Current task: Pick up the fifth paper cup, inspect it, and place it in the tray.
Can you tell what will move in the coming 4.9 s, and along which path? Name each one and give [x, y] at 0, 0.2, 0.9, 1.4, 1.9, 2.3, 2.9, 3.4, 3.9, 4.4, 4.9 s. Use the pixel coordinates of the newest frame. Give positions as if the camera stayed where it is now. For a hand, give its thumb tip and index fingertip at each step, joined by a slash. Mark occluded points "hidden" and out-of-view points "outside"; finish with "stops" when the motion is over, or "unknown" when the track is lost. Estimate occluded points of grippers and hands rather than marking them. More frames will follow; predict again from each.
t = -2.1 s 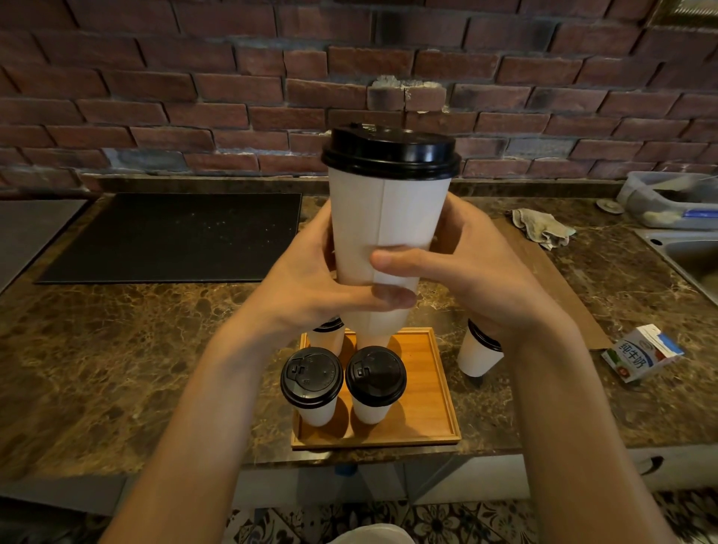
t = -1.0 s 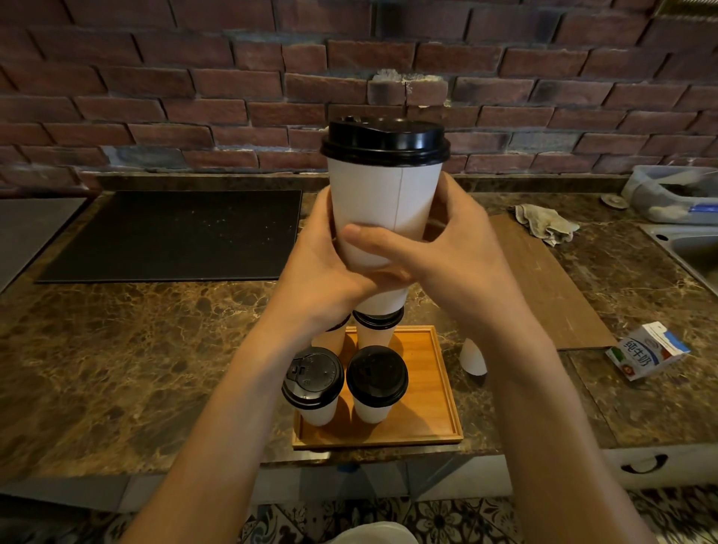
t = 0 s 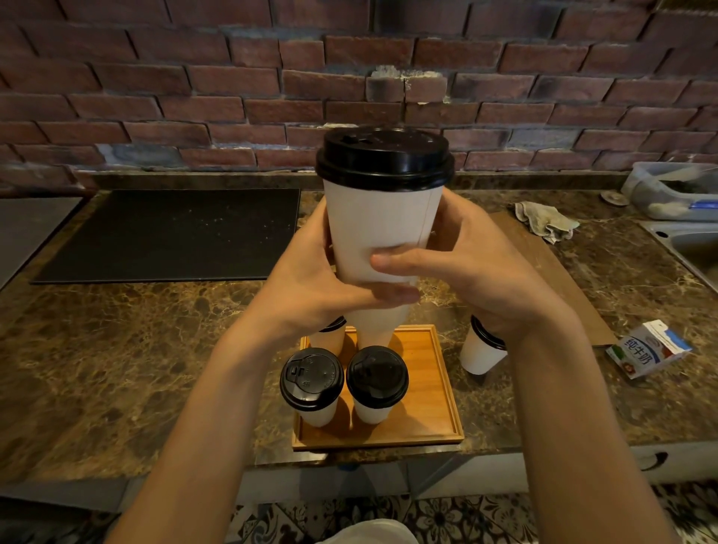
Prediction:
left hand: [406, 296]/[381, 197] [416, 292]/[375, 192] [402, 273]/[366, 180] [404, 298]/[383, 202] [411, 284]/[376, 186] [404, 275]/[366, 186] [410, 288]/[380, 187] [401, 302]/[383, 208] [408, 285]/[380, 190] [413, 282]/[376, 188] [414, 291]/[380, 188]
right hand: [378, 262]/[381, 190] [360, 254]/[378, 182] [346, 233]/[390, 170] [367, 261]/[377, 188] [356, 244]/[384, 168] [334, 241]/[388, 179] [364, 246]/[388, 177] [369, 271]/[375, 195] [358, 243]/[383, 172] [353, 246]/[390, 181] [360, 249]/[395, 179]

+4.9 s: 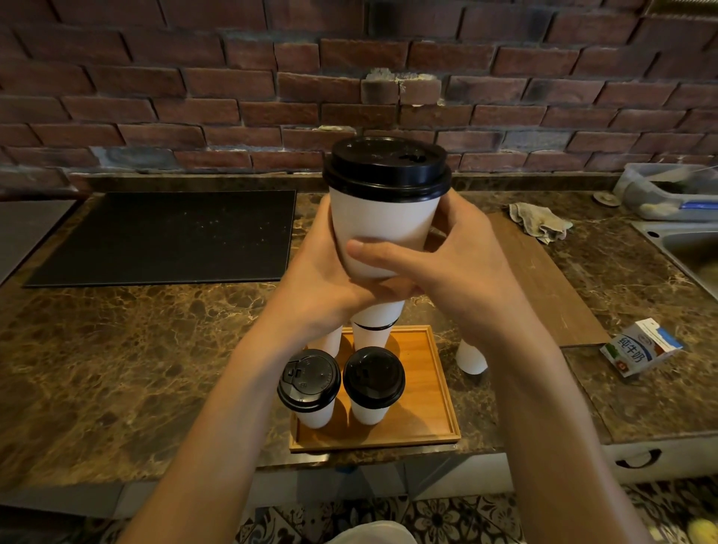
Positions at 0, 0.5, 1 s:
white paper cup with black lid: [383, 228] [434, 221] [452, 319]
left hand: [409, 292]/[375, 190] [292, 257]/[270, 216] [268, 381]/[253, 357]
right hand: [356, 250]/[390, 181] [403, 254]/[450, 180] [423, 342]/[465, 294]

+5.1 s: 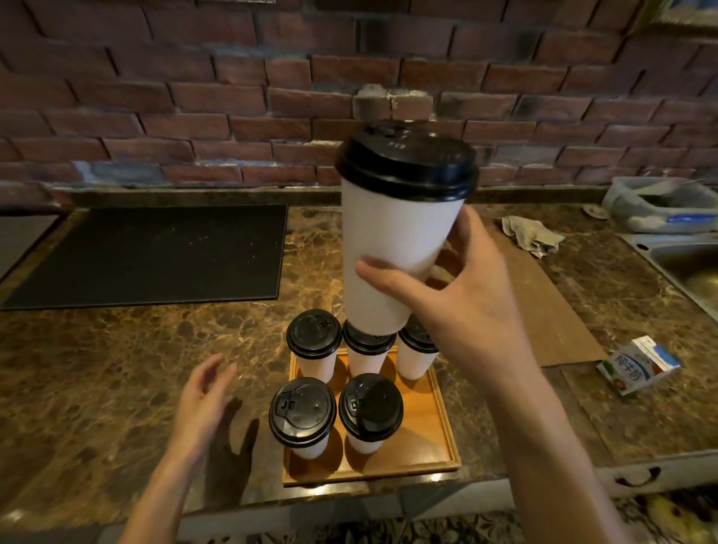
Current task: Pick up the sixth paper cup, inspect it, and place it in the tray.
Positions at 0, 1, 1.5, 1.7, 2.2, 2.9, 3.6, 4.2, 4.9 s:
white paper cup with black lid: [395, 228] [350, 293] [365, 281] [363, 274] [365, 257] [364, 272] [360, 278] [354, 262] [361, 272]
left hand: [237, 363]/[230, 347] [395, 355]/[349, 265] [398, 352]/[380, 260] [401, 340]/[381, 256] [408, 321]/[367, 241] [398, 349]/[377, 252] [391, 358]/[372, 257] [391, 335]/[375, 258] [392, 351]/[385, 265]
right hand: [363, 274]/[417, 191] [300, 207]/[331, 149] [309, 191]/[293, 173] [299, 190]/[295, 183] [295, 171]/[309, 172] [302, 179]/[276, 169] [284, 169]/[278, 168] [282, 166]/[283, 155] [289, 150]/[280, 134]

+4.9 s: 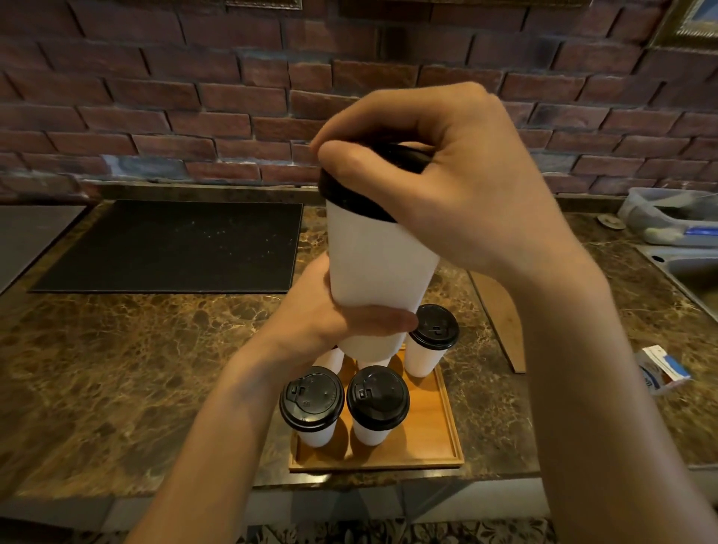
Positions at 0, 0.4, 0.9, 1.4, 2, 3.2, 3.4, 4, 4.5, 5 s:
white paper cup with black lid: [379, 254] [389, 249] [407, 242] [408, 241] [409, 238] [413, 252] [414, 243] [420, 237] [420, 254] [419, 252]
left hand: [404, 331]/[399, 254] [411, 322]/[398, 244] [426, 282]/[395, 232] [416, 293]/[392, 235] [418, 304]/[396, 230] [428, 326]/[410, 239] [430, 314]/[407, 228] [433, 311]/[408, 212] [426, 332]/[423, 237] [426, 326]/[418, 235]
right hand: [322, 138]/[313, 124] [470, 222]/[458, 152] [359, 274]/[426, 207] [353, 259]/[431, 196] [364, 257]/[427, 192] [391, 293]/[406, 216] [388, 279]/[414, 206] [384, 262]/[428, 194] [409, 290]/[409, 221] [404, 290]/[408, 216]

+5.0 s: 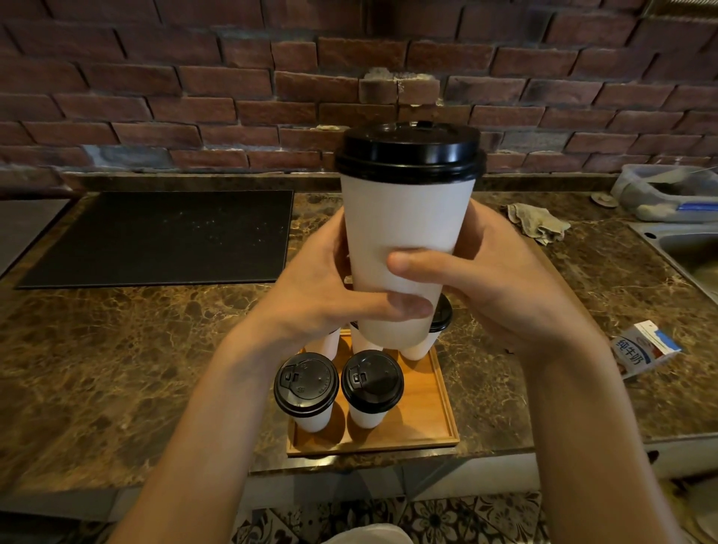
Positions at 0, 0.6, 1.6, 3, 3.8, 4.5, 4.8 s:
white paper cup with black lid: [404, 230] [397, 205] [402, 237] [391, 205] [390, 242] [388, 215] [396, 208]
left hand: [413, 306]/[404, 213] [417, 274]/[381, 182] [406, 311]/[404, 217] [422, 289]/[376, 175] [409, 307]/[390, 206] [424, 281]/[356, 174] [422, 284]/[367, 164]
right hand: [388, 269]/[393, 193] [356, 236]/[412, 165] [403, 251]/[393, 200] [365, 226]/[422, 149] [387, 269]/[391, 198] [347, 254]/[402, 176] [356, 242]/[412, 164]

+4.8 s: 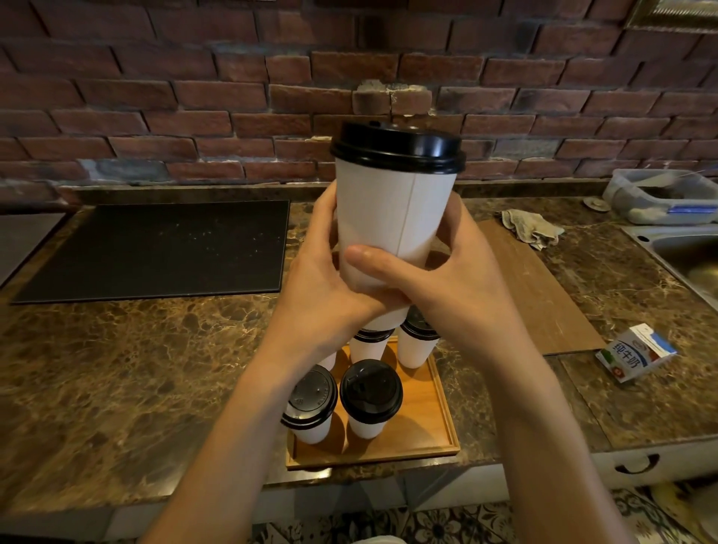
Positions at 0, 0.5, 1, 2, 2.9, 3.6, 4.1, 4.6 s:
white paper cup with black lid: [389, 221] [387, 238] [382, 244] [388, 221] [375, 236] [381, 234] [386, 251] [386, 241]
left hand: [417, 295]/[361, 178] [403, 320]/[387, 217] [399, 319]/[387, 227] [405, 296]/[374, 192] [398, 314]/[380, 221] [403, 306]/[377, 213] [396, 323]/[398, 242] [405, 319]/[387, 229]
right hand: [350, 256]/[404, 177] [367, 290]/[383, 203] [372, 287]/[379, 208] [361, 255]/[400, 177] [356, 278]/[377, 198] [352, 268]/[391, 189] [377, 288]/[380, 213] [362, 280]/[386, 193]

